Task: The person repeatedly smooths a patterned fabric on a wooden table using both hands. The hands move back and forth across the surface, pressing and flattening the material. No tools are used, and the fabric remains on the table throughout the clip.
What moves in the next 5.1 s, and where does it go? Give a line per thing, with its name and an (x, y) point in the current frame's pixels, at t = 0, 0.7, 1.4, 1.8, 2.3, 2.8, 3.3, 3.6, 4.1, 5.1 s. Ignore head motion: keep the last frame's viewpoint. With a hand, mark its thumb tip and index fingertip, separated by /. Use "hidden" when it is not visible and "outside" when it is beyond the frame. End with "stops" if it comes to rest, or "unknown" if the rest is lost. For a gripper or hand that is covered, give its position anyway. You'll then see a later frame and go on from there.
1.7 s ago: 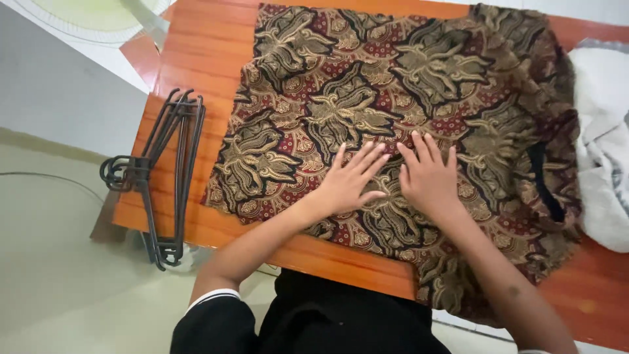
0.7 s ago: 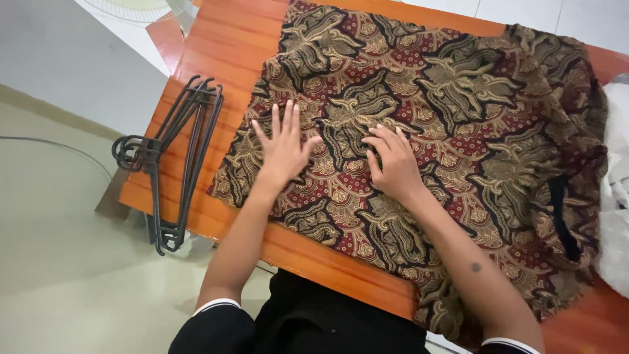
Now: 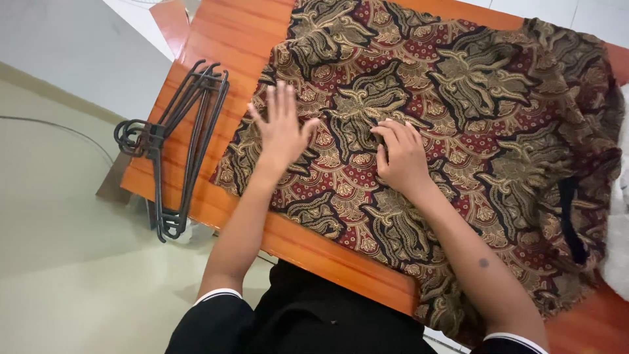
left hand: (319, 118)/(291, 88) (351, 137)/(337, 100) (375, 162)/(375, 128) (360, 142)/(354, 107) (384, 174)/(386, 136) (330, 116)/(307, 81) (332, 123)/(318, 92) (370, 164)/(374, 129) (339, 126)/(320, 93) (381, 198)/(390, 166)
right hand: (381, 146)/(374, 130) (385, 146)/(379, 125) (383, 145)/(380, 121) (383, 141)/(379, 118) (389, 143)/(384, 117) (382, 144)/(383, 113) (381, 144)/(380, 117) (383, 146)/(379, 119) (382, 144)/(378, 119) (402, 129)/(402, 111)

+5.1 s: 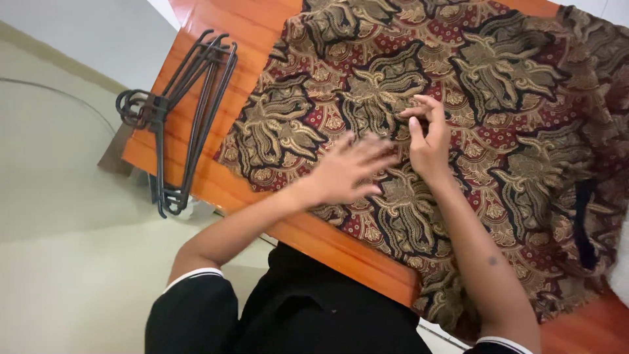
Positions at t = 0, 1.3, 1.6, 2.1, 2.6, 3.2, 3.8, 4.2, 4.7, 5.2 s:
left hand: (385, 191)/(397, 158) (339, 171)/(334, 136) (360, 152)/(343, 108) (323, 107)/(304, 76) (377, 157)/(377, 113) (373, 166)/(380, 131) (387, 184)/(395, 150) (330, 131)/(312, 94) (318, 141)/(306, 108) (365, 206)/(375, 171)
right hand: (413, 119)/(414, 99) (394, 124)/(393, 107) (395, 124)/(394, 108) (399, 120)/(398, 108) (406, 116)/(399, 105) (403, 119)/(399, 106) (400, 120)/(400, 106) (402, 118)/(402, 105) (395, 122)/(397, 108) (391, 120)/(396, 106)

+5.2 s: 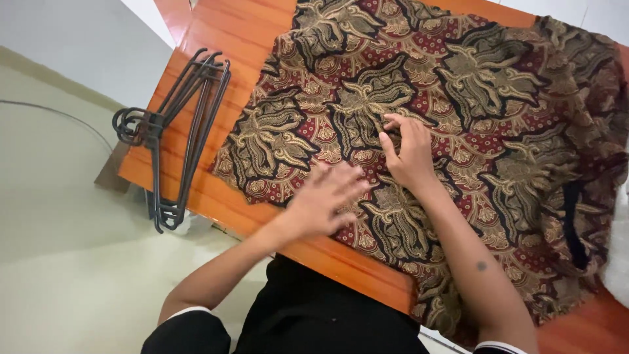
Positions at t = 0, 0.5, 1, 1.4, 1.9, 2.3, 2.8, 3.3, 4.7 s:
left hand: (359, 219)/(367, 185) (388, 225)/(395, 185) (333, 121)/(301, 87) (319, 128)/(299, 96) (345, 147)/(338, 113) (387, 206)/(392, 165) (351, 150)/(342, 109) (318, 123)/(294, 88) (331, 128)/(307, 90)

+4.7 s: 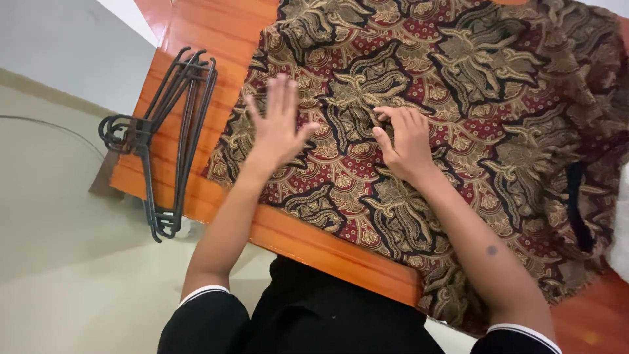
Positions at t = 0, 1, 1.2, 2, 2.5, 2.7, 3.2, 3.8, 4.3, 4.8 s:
left hand: (322, 120)/(296, 82) (375, 186)/(380, 149) (316, 121)/(295, 87) (319, 120)/(280, 90) (329, 130)/(308, 94) (299, 111)/(265, 85) (332, 147)/(315, 109) (303, 116)/(278, 84) (337, 146)/(332, 111) (360, 175)/(365, 138)
right hand: (374, 128)/(375, 113) (380, 128)/(379, 111) (381, 128)/(379, 112) (388, 149)/(364, 131) (390, 148)/(363, 147) (374, 146)/(362, 151) (386, 140)/(371, 123) (389, 139)/(373, 125) (387, 139)/(367, 132) (387, 134)/(369, 135)

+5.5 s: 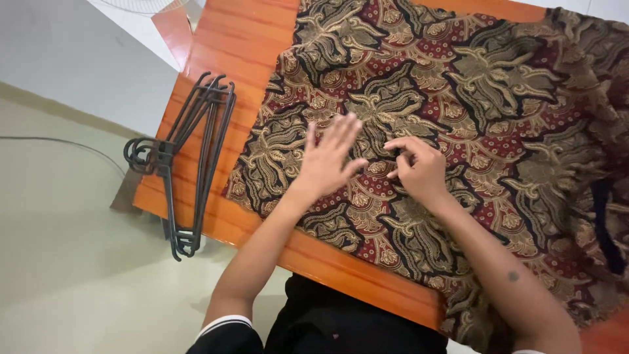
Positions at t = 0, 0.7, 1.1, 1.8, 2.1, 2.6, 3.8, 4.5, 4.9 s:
brown and red batik shirt: (440, 152) (441, 148) (432, 154) (450, 154) (438, 140) (447, 143) (451, 139) stops
left hand: (368, 161)/(360, 124) (327, 138)/(307, 105) (388, 220)/(392, 179) (329, 155)/(307, 120) (436, 160)/(457, 125) (447, 163)/(468, 147) (445, 164)/(467, 150) (450, 163)/(471, 150) (452, 164)/(473, 152)
right hand: (403, 156)/(385, 152) (409, 155)/(391, 150) (405, 156)/(389, 150) (454, 187)/(473, 155) (414, 165)/(446, 129) (505, 199)/(528, 170) (487, 208)/(510, 176) (434, 227)/(448, 190) (514, 206)/(553, 183)

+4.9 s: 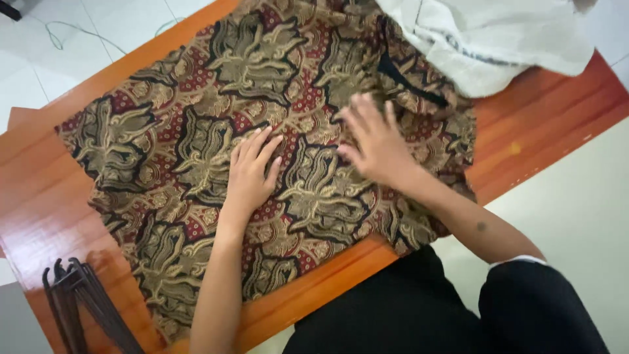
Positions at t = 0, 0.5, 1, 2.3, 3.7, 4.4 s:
right hand: (338, 147)/(343, 110) (382, 145)/(394, 113) (338, 170)/(334, 136) (350, 147)/(353, 115) (300, 177)/(301, 136) (296, 213)/(285, 178)

